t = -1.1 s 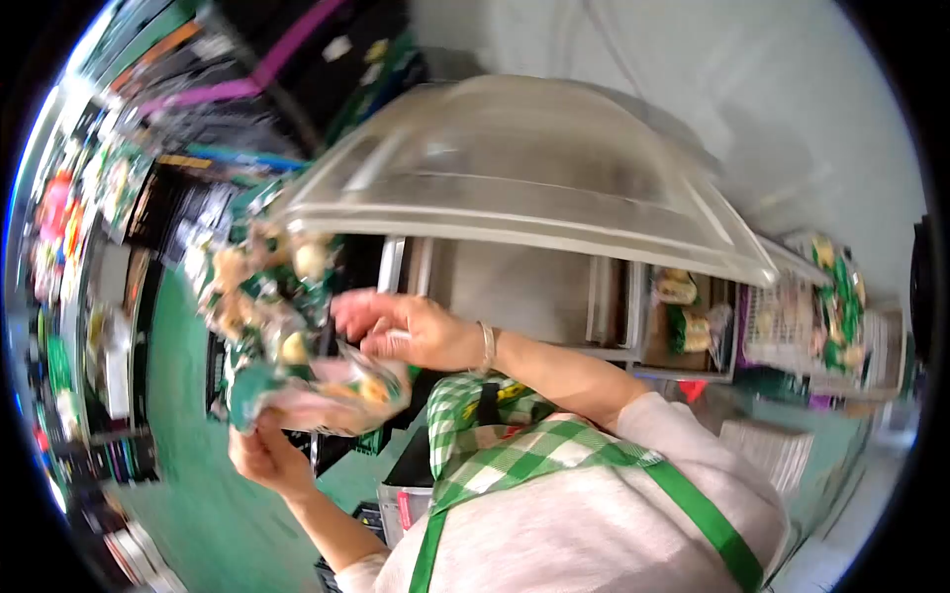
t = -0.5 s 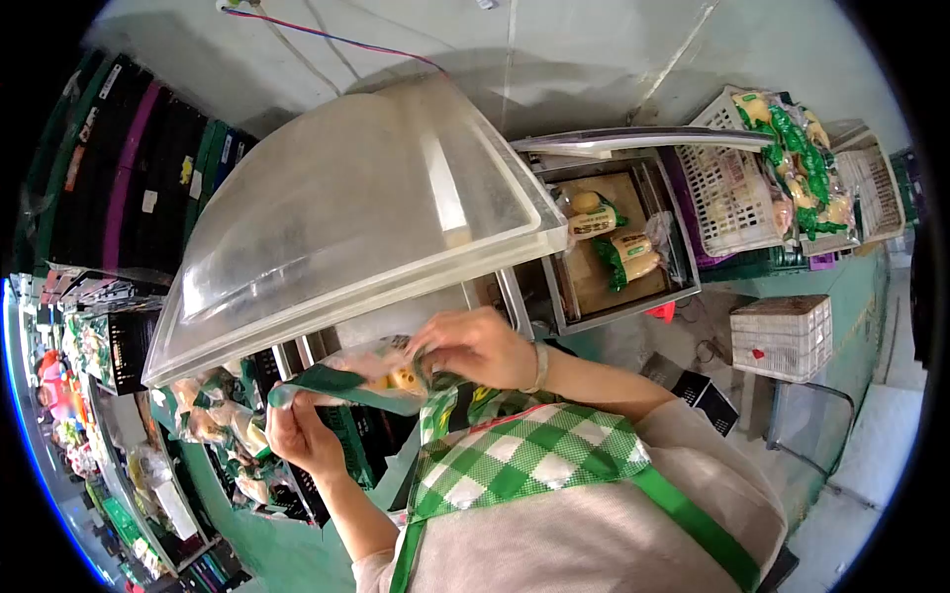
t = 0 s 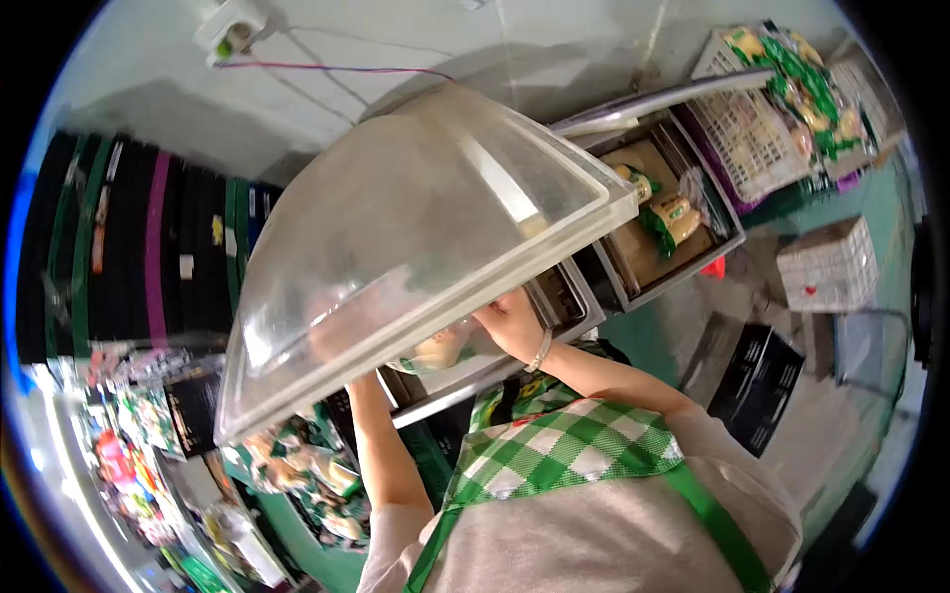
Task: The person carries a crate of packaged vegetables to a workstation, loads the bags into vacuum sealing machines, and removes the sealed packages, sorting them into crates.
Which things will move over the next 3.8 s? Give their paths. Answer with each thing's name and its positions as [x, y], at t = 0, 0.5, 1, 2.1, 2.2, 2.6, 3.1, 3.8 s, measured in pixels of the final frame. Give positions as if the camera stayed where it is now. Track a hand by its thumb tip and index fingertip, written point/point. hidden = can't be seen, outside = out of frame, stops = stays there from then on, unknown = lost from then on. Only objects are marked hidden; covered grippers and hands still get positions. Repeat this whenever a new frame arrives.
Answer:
green and clear bag of lotus root: [423, 335] [442, 271] [434, 233] [440, 227] [442, 226] [388, 239] stops
left hand: [340, 311]/[331, 302] [453, 162]/[448, 171] [460, 154]/[451, 162] [449, 155]/[445, 161] [453, 153]/[449, 158] [454, 175]/[449, 164] [286, 419]/[270, 419] [209, 490]/[205, 490]
right hand: [466, 301]/[463, 302] [490, 238]/[481, 239] [487, 240]/[481, 238] [507, 257]/[511, 227] [505, 260]/[507, 230] [497, 262]/[490, 240] [509, 256]/[499, 238] [368, 411]/[358, 411]

